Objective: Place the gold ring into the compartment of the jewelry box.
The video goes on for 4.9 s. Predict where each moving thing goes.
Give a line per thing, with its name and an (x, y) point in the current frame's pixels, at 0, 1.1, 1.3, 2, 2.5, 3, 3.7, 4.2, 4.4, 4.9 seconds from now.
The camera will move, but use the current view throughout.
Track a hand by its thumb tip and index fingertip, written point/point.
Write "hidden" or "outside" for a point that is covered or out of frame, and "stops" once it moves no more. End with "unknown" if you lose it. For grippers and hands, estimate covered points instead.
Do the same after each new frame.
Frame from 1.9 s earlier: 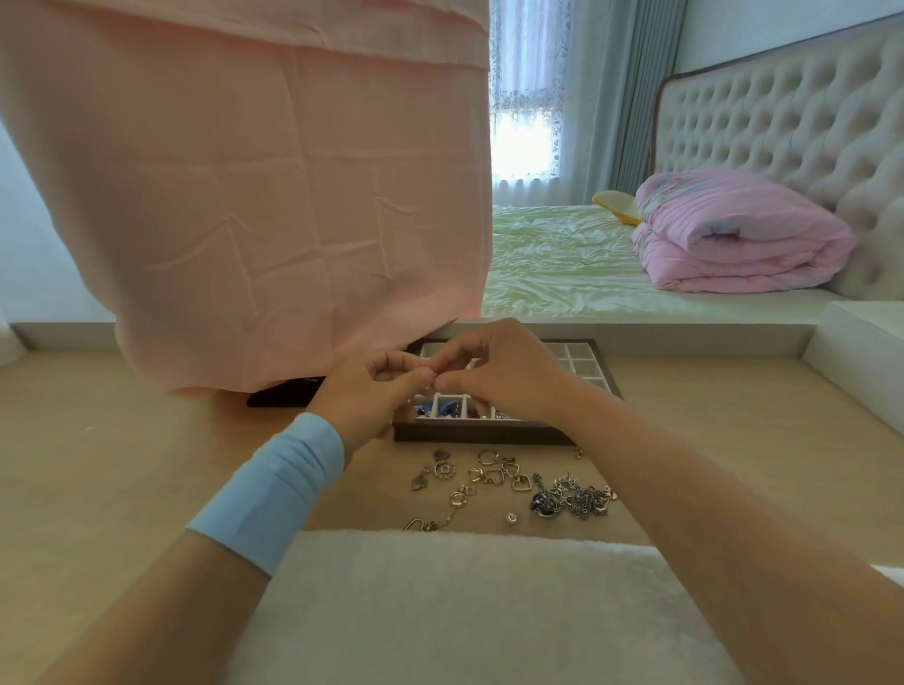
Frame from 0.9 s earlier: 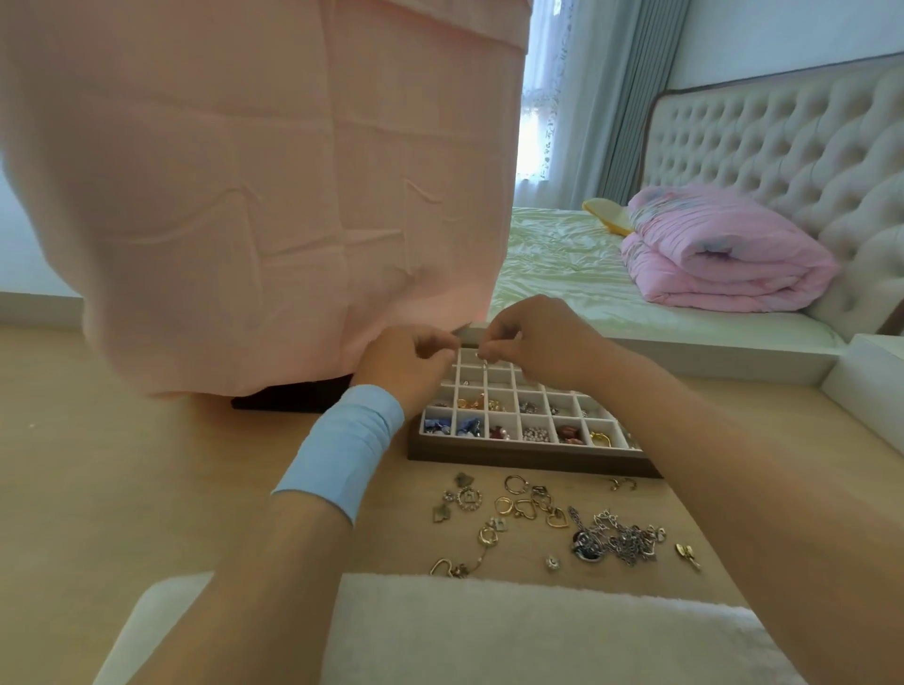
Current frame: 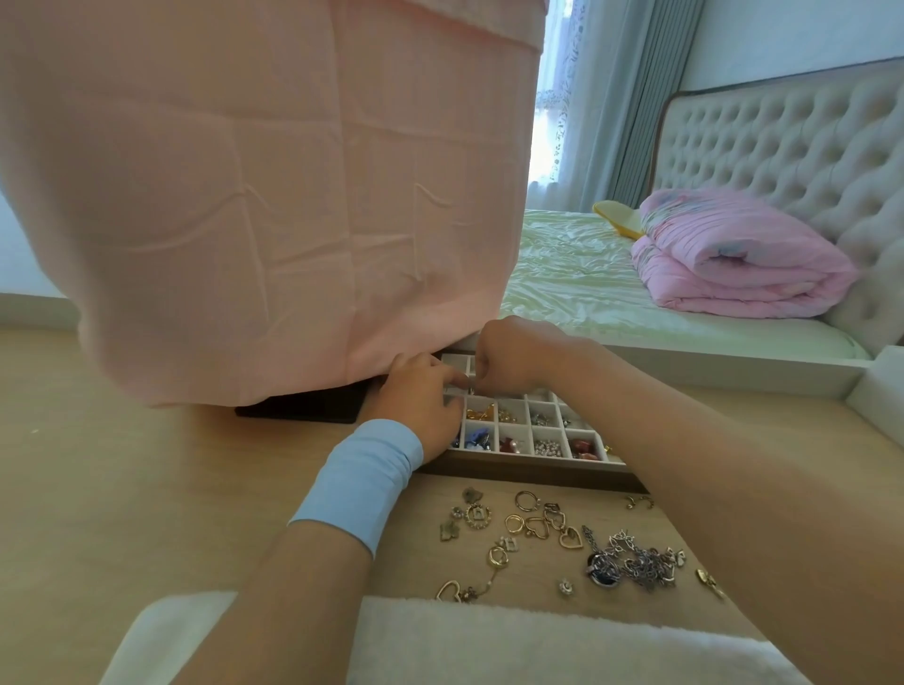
round rhinestone stud: (565, 588) (565, 588) (565, 588) (548, 496) (537, 433) (539, 353) hidden hidden hidden hidden
left hand: (456, 392)/(471, 375) (468, 394)/(471, 371) (487, 387)/(487, 366) (543, 517)/(549, 529) (543, 452)/(540, 427) (533, 359)/(534, 345) (484, 398)/(482, 371) (529, 411)/(535, 404) (564, 467)/(561, 466) (543, 497)/(558, 501)
right hand: (468, 378)/(489, 379) (485, 380)/(480, 392) (516, 363)/(498, 378) (560, 589)/(546, 577) (537, 429)/(542, 433) (545, 347)/(542, 365) (501, 380)/(502, 381) (544, 410)/(539, 411) (579, 508)/(567, 495) (553, 501)/(548, 504)

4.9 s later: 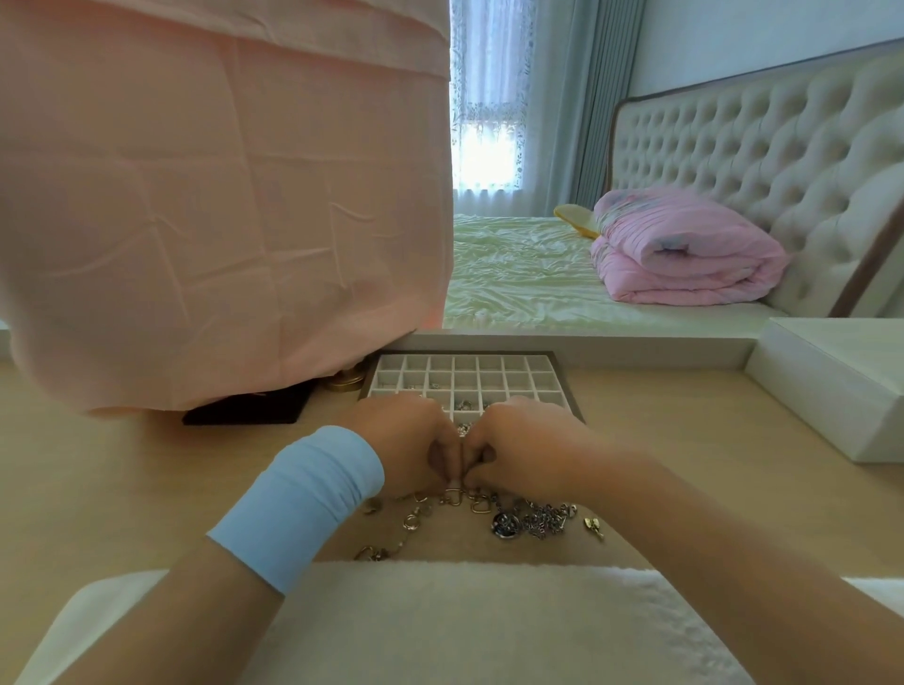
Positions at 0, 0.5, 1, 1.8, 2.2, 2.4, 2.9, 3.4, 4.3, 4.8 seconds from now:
small dangling earring: (469, 477) (472, 474) (489, 445) (543, 346) (555, 384) (552, 386) (554, 404) hidden hidden hidden
gold heart hoop earrings: (480, 501) (480, 501) (480, 501) (480, 501) (480, 501) (480, 501) (480, 501) (480, 501) (441, 482) (444, 385)
left hand: (450, 468)/(465, 471) (471, 494)/(470, 483) (468, 440)/(476, 428) (537, 348)/(537, 348) (556, 378)/(559, 372) (537, 370)/(547, 370) (515, 388)/(524, 387) (448, 475)/(463, 468) (434, 467)/(445, 470) (442, 367)/(448, 366)
right hand: (464, 472)/(462, 476) (482, 469)/(471, 473) (487, 423)/(490, 421) (547, 344)/(553, 347) (553, 376)/(549, 382) (550, 375)/(546, 381) (547, 371)/(538, 374) (463, 477)/(456, 474) (462, 473)/(458, 478) (454, 405)/(433, 399)

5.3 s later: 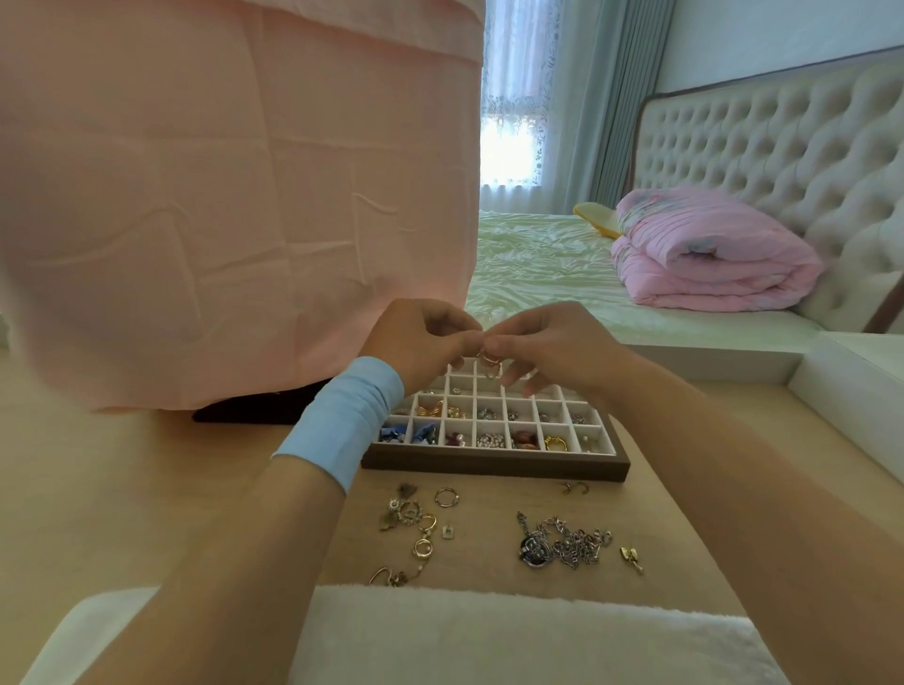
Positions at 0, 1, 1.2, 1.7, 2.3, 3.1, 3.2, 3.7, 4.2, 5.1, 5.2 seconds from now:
gold heart hoop earrings: (489, 360) (485, 385) stops
gold heart chain earring: (391, 576) (391, 576) (391, 576) (391, 576) (391, 576) (391, 576) (391, 576) (395, 571) (413, 558) (479, 330) (481, 341)
left hand: (483, 335)/(483, 332) (474, 386)/(486, 368) (482, 385)/(494, 371) (483, 386)/(492, 379) (483, 385)/(491, 380) (467, 369)/(478, 375) (460, 382)/(468, 389) (388, 567)/(394, 555) (398, 565)/(406, 564) (468, 318)/(470, 319) (476, 335)/(476, 335)
right hand: (485, 346)/(482, 345) (483, 377)/(485, 383) (496, 359)/(492, 366) (506, 370)/(481, 383) (506, 371)/(486, 389) (490, 351)/(489, 361) (474, 364)/(473, 374) (401, 560)/(392, 555) (418, 513)/(417, 517) (493, 336)/(490, 341) (488, 343)/(484, 347)

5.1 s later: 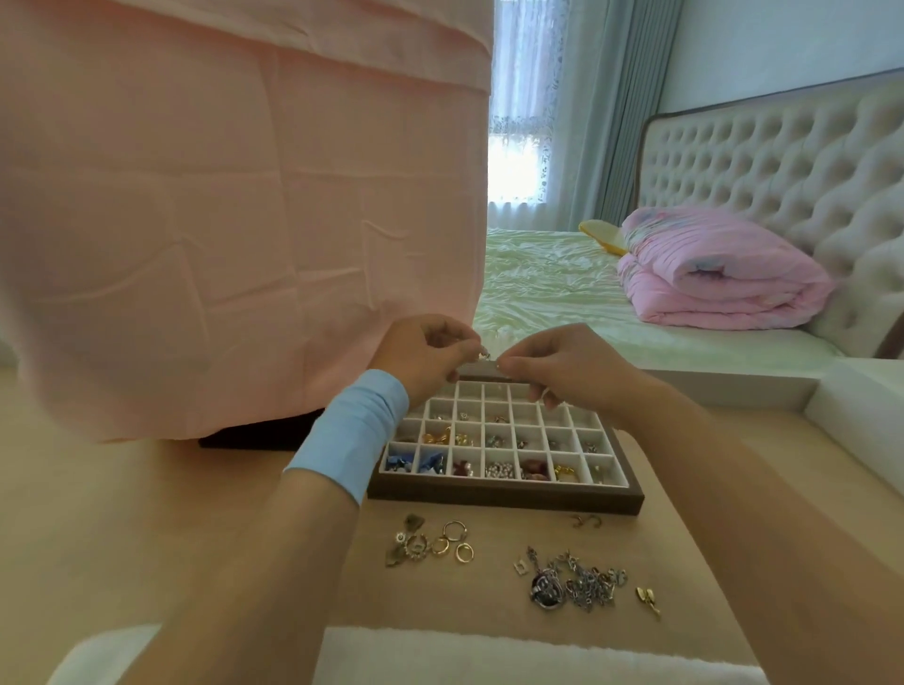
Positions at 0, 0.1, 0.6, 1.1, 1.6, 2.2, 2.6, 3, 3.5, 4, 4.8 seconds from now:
gold heart chain earring: (487, 356) (489, 367) (501, 397) (496, 398) (491, 399) (494, 409) (494, 415) stops
gold tulip earrings: (647, 599) (647, 599) (647, 599) (647, 599) (647, 599) (647, 599) (647, 599) (647, 599) (647, 599) (647, 599) (598, 516)
left hand: (477, 344)/(479, 344) (484, 360)/(484, 360) (502, 398)/(503, 396) (473, 393)/(486, 388) (484, 382)/(489, 378) (481, 399)/(494, 394) (481, 400)/(500, 408) (482, 401)/(501, 406) (487, 410)/(506, 409) (486, 397)/(496, 402) (615, 585)/(615, 567)
right hand: (502, 362)/(499, 367) (497, 368)/(493, 372) (502, 386)/(496, 393) (500, 395)/(504, 395) (484, 391)/(491, 395) (488, 392)/(494, 391) (502, 408)/(492, 420) (509, 395)/(492, 411) (523, 382)/(496, 401) (517, 385)/(491, 394) (638, 600)/(637, 581)

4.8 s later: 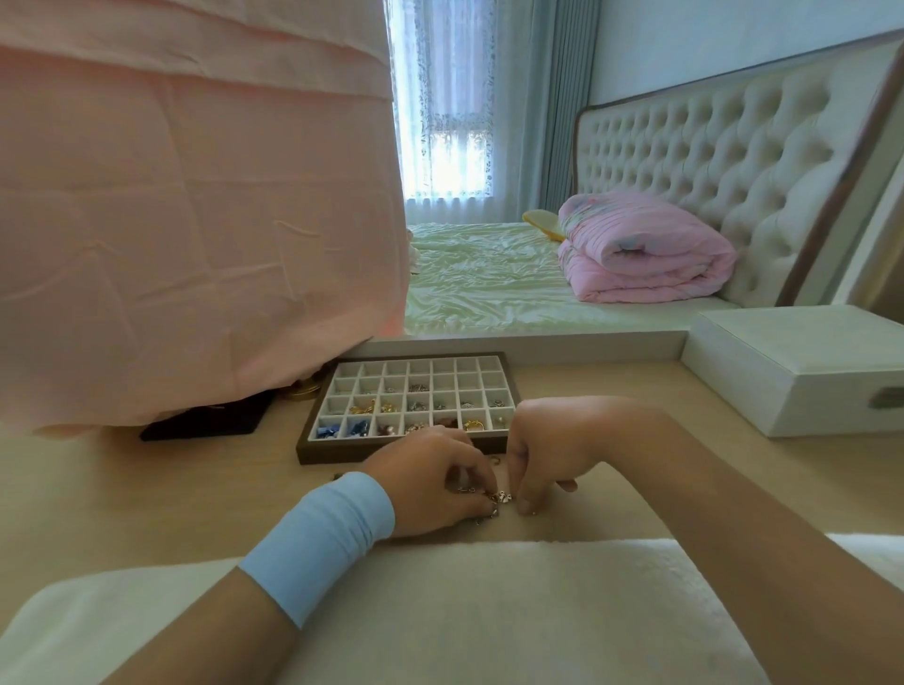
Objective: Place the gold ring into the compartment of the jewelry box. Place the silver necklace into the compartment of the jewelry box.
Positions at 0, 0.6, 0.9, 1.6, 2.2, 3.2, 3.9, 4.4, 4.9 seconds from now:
gold tulip earrings: (488, 451) (458, 408) (452, 416) (399, 314) (424, 335) hidden hidden hidden (443, 390)
silver bow earring: (501, 497) (501, 497) (501, 497) (501, 497) (501, 497) (501, 497) (501, 497) (481, 474) (394, 332)
left hand: (498, 501)/(502, 489) (460, 420)/(455, 410) (439, 414)/(443, 403) (396, 302)/(395, 306) (411, 327)/(413, 333) (422, 361)/(434, 360) (475, 460)/(476, 458) (480, 468)/(483, 458) (394, 335)/(397, 327)
right hand: (519, 512)/(522, 500) (466, 410)/(460, 414) (459, 408)/(453, 416) (399, 307)/(399, 321) (425, 327)/(427, 333) (431, 373)/(432, 370) (502, 494)/(491, 479) (491, 481)/(493, 479) (391, 331)/(397, 336)

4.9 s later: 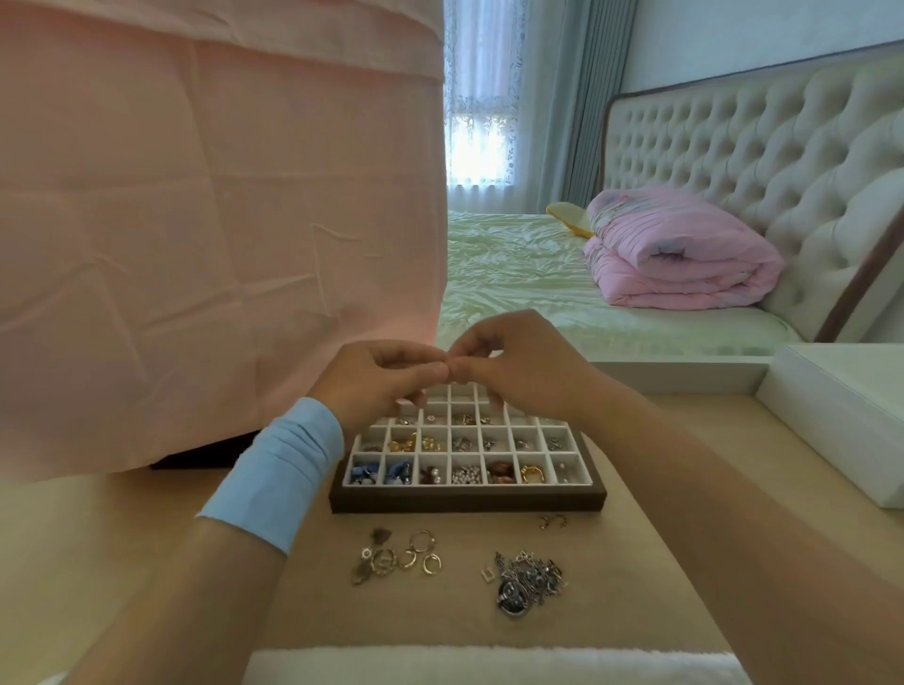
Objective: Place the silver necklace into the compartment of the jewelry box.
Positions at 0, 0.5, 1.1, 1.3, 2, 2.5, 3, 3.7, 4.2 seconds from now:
silver bow earring: (448, 364) (379, 348) (385, 364) (387, 392) hidden hidden hidden hidden hidden
small white and gold earrings: (367, 552) (367, 552) (367, 552) (367, 552) (367, 552) (367, 552) (367, 552) (368, 515) (407, 389)
left hand: (448, 369)/(450, 357) (372, 345)/(377, 340) (378, 362)/(386, 373) (365, 398)/(375, 392) (363, 410)/(370, 387) (389, 479)/(396, 479) (368, 548)/(383, 534) (360, 517)/(370, 521) (411, 395)/(404, 394)
right hand: (444, 363)/(450, 368) (381, 345)/(384, 349) (389, 358)/(395, 361) (384, 387)/(389, 391) (383, 387)/(404, 399) (403, 492)/(399, 493) (395, 557)/(392, 547) (362, 523)/(364, 514) (407, 401)/(400, 388)

